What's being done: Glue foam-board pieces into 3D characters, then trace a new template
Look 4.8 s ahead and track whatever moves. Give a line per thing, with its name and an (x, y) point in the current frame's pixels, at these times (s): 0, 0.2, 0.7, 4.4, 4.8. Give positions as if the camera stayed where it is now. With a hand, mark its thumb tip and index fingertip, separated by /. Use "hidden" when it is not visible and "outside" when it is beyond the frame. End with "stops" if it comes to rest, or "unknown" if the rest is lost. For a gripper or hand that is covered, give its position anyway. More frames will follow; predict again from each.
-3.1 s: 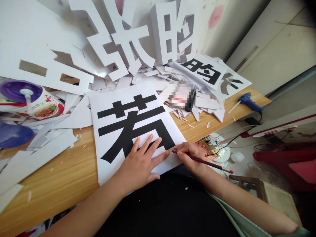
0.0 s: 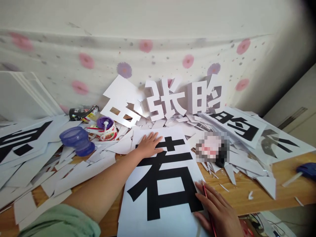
paper template with black 若 character: (163, 178) (163, 178) (160, 178) (304, 92) (175, 147)
red pencil: (209, 209) (207, 204) (212, 225) outside (209, 224)
blank white foam board: hidden hidden hidden (160, 159) (136, 182)
left hand: (163, 149)/(162, 137) (163, 140)/(160, 131) (158, 145)/(157, 135) (205, 170)/(203, 163) (127, 155)/(128, 151)
right hand: (196, 208)/(196, 196) (196, 208)/(195, 195) (196, 208)/(196, 195) (304, 174)/(298, 172) (203, 197)/(190, 186)

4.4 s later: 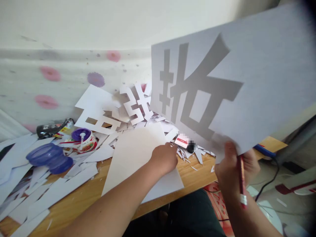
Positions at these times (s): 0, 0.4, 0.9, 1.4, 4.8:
paper template with black 若 character: (210, 92) (149, 144) (136, 172) (134, 163) (136, 160)
red pencil: (242, 178) (176, 199) (172, 209) (174, 199) (173, 185)
blank white foam board: (138, 158) (121, 185) hidden hidden hidden
left hand: (175, 158)/(175, 153) (109, 163)/(110, 159) (110, 161)/(106, 155) (110, 163)/(110, 159) unknown
right hand: (225, 144)/(225, 144) (174, 180)/(163, 174) (170, 196)/(161, 189) (170, 196)/(163, 186) (171, 185)/(165, 178)

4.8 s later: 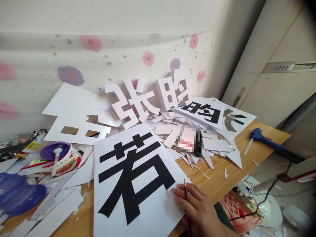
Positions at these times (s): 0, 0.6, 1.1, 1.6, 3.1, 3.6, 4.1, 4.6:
paper template with black 若 character: (134, 178) (134, 184) (135, 189) (138, 186) (140, 179) (135, 187) (135, 184) (134, 183)
red pencil: (187, 207) (188, 200) (188, 195) (189, 200) (190, 218) (191, 230) (192, 233) (193, 235)

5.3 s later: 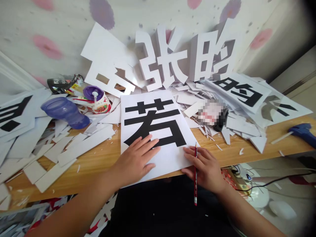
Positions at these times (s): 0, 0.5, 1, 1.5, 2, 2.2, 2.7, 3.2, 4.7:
red pencil: (196, 174) (222, 162) (208, 144) (206, 143) (207, 143) (207, 142) (217, 150) (212, 157) (222, 154)
left hand: (153, 162)/(160, 149) (161, 163)/(173, 145) (161, 163)/(173, 144) unknown
right hand: (183, 168)/(183, 155) (204, 147)/(195, 134) (180, 140)/(186, 145) (179, 140)/(185, 145) (180, 141)/(186, 146) (181, 143)/(187, 147) (188, 139)/(193, 144) (183, 145)/(186, 153) (194, 140)/(198, 150)

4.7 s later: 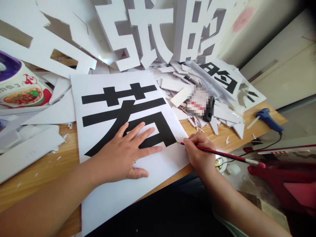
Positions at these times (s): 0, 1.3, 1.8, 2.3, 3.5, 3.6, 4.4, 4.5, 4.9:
red pencil: (222, 154) (206, 159) (172, 188) (166, 193) (180, 184) (183, 182) (193, 176) (193, 176) (195, 173)
right hand: (186, 138)/(192, 150) (164, 142)/(170, 149) (148, 169)/(147, 175) (144, 173)/(142, 181) (160, 162)/(159, 170) (163, 161)/(162, 168) (172, 156)/(171, 162) (172, 155)/(171, 162) (174, 153)/(173, 159)

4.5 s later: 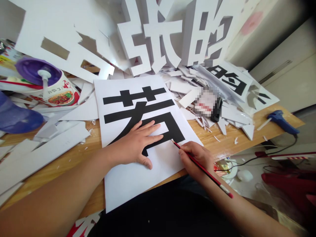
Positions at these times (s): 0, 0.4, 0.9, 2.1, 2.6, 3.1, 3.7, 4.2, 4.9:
red pencil: (202, 169) (204, 167) (184, 169) (186, 174) (188, 172) (168, 174) (170, 181) (173, 189) (180, 185)
right hand: (182, 150)/(181, 156) (184, 148)/(183, 154) (160, 158)/(160, 163) (162, 163)/(164, 171) (164, 163)/(165, 171) (143, 163)/(144, 168) (147, 167)/(148, 176) (148, 172)/(147, 181) (156, 169)/(155, 177)

